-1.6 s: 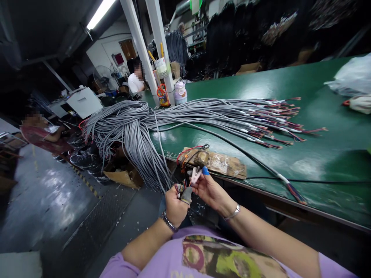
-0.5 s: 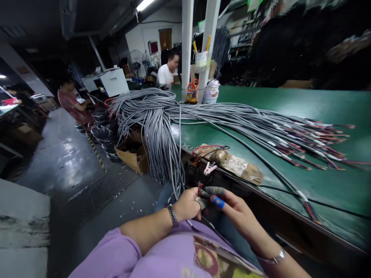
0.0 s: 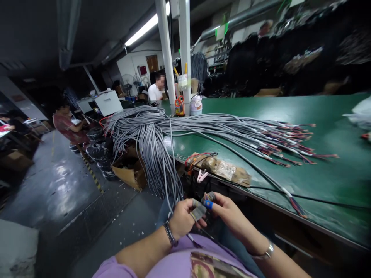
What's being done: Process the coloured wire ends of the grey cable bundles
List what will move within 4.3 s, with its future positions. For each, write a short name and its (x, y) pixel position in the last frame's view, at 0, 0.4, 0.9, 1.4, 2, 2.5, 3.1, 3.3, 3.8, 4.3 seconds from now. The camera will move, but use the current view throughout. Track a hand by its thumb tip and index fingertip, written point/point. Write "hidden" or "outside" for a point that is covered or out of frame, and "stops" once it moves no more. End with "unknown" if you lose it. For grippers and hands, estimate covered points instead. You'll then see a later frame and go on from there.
grey cable with coloured wire ends: (173, 174) (169, 190) (170, 184) (171, 180) (171, 182) (171, 179) (170, 181) (171, 181) (171, 179) (172, 176)
left hand: (208, 210)/(204, 211) (206, 202)/(201, 208) (202, 198)/(200, 204) (195, 193)/(193, 199) (199, 198)/(196, 204) (198, 196)/(197, 202) (198, 197)/(197, 203) (196, 197)/(196, 203) (194, 192)/(193, 198) (193, 187)/(191, 194)
right hand: (202, 201)/(205, 204) (201, 198)/(204, 200) (204, 192)/(205, 197) (202, 191)/(203, 197) (196, 191)/(198, 196) (197, 189)/(200, 196) (196, 189)/(198, 195) (196, 190)/(197, 195) (199, 192)/(201, 197) (196, 194)/(197, 201)

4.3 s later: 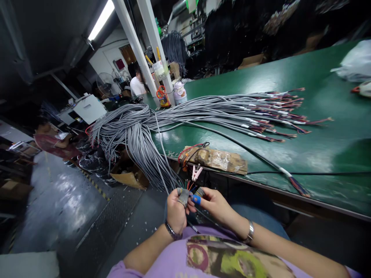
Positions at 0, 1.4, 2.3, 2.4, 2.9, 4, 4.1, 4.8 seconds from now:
grey cable with coloured wire ends: (164, 181) (168, 184) (168, 170) (167, 170) (167, 172) (167, 177) stops
left hand: (188, 189)/(188, 195) (202, 202)/(197, 212) (193, 187)/(190, 192) (193, 186)/(191, 191) (192, 187)/(190, 192) (192, 189)/(191, 196) stops
right hand: (192, 197)/(196, 203) (196, 194)/(203, 197) (198, 165)/(190, 171) (198, 165)/(192, 171) stops

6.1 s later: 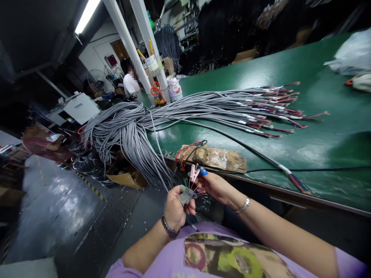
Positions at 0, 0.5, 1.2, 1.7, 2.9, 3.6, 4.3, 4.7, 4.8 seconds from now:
left hand: (191, 190)/(189, 196) (193, 186)/(191, 194) (191, 190)/(190, 196) (193, 187)/(192, 195) (189, 185)/(188, 191) (196, 195)/(194, 202) (191, 187)/(190, 193) (193, 186)/(193, 193) (194, 186)/(194, 193)
right hand: (200, 168)/(195, 178) (200, 167)/(191, 176) (199, 165)/(192, 172) (199, 166)/(193, 173) (197, 166)/(192, 173) (194, 191)/(196, 193) (197, 172)/(195, 181) (198, 166)/(190, 174) (198, 167)/(190, 174)

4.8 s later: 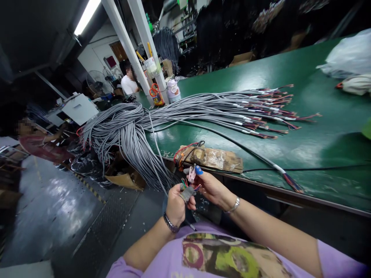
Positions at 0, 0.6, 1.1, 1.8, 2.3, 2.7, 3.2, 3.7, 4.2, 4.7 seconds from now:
left hand: (192, 186)/(192, 193) (204, 204)/(199, 211) (199, 196)/(197, 203) (185, 188)/(187, 195) (192, 186)/(193, 193) (192, 189)/(193, 195) (190, 191)/(191, 199) (184, 186)/(187, 192) (189, 185)/(190, 192) (189, 191)/(190, 197)
right hand: (196, 167)/(188, 175) (190, 195)/(196, 197) (194, 192)/(197, 195) (197, 182)/(200, 191) (195, 166)/(188, 173) (197, 167)/(191, 175) (193, 189)/(196, 191) (197, 169)/(191, 176) (196, 165)/(191, 173) (193, 188)/(195, 191)

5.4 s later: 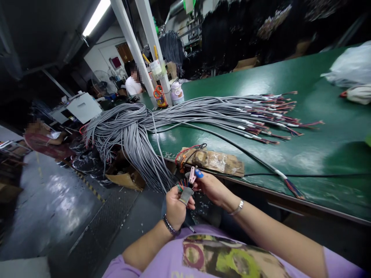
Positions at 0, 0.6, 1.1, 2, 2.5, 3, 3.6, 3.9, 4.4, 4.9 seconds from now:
grey cable with coloured wire ends: (162, 182) (162, 183) (160, 182) (159, 184) (158, 180) (159, 183) (162, 163) (160, 150) hidden hidden
pair of grey cables with white labels: (242, 150) (242, 150) (242, 150) (242, 150) (242, 150) (242, 150) (242, 150) (242, 150) (238, 138) (245, 138)
left hand: (188, 189)/(189, 192) (191, 189)/(191, 193) (185, 189)/(186, 192) (186, 191)/(188, 193) (184, 186)/(183, 186) (185, 187)/(187, 188) (185, 207)/(185, 202) (178, 167)/(181, 164) (187, 128)/(189, 122) (188, 131)/(187, 128)
right hand: (197, 171)/(193, 180) (197, 167)/(192, 175) (195, 170)/(189, 175) (198, 168)/(193, 174) (196, 169)/(192, 174) (197, 169)/(192, 172) (204, 181)/(202, 185) (226, 157)/(226, 164) (228, 160)/(231, 166) (231, 163)/(231, 167)

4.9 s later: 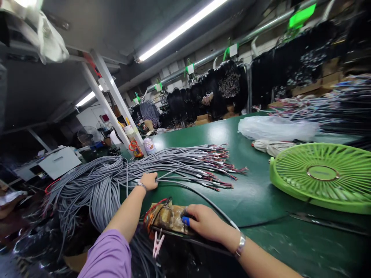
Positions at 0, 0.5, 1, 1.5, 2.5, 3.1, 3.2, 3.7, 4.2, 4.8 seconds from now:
pair of grey cables with white labels: (194, 191) (144, 217) outside outside outside outside outside outside outside outside
left hand: (156, 183)/(156, 179) (133, 215)/(134, 213) outside outside outside outside outside outside outside outside
right hand: (187, 220)/(189, 225) (179, 223)/(178, 219) outside/(162, 274) outside outside outside outside outside outside outside

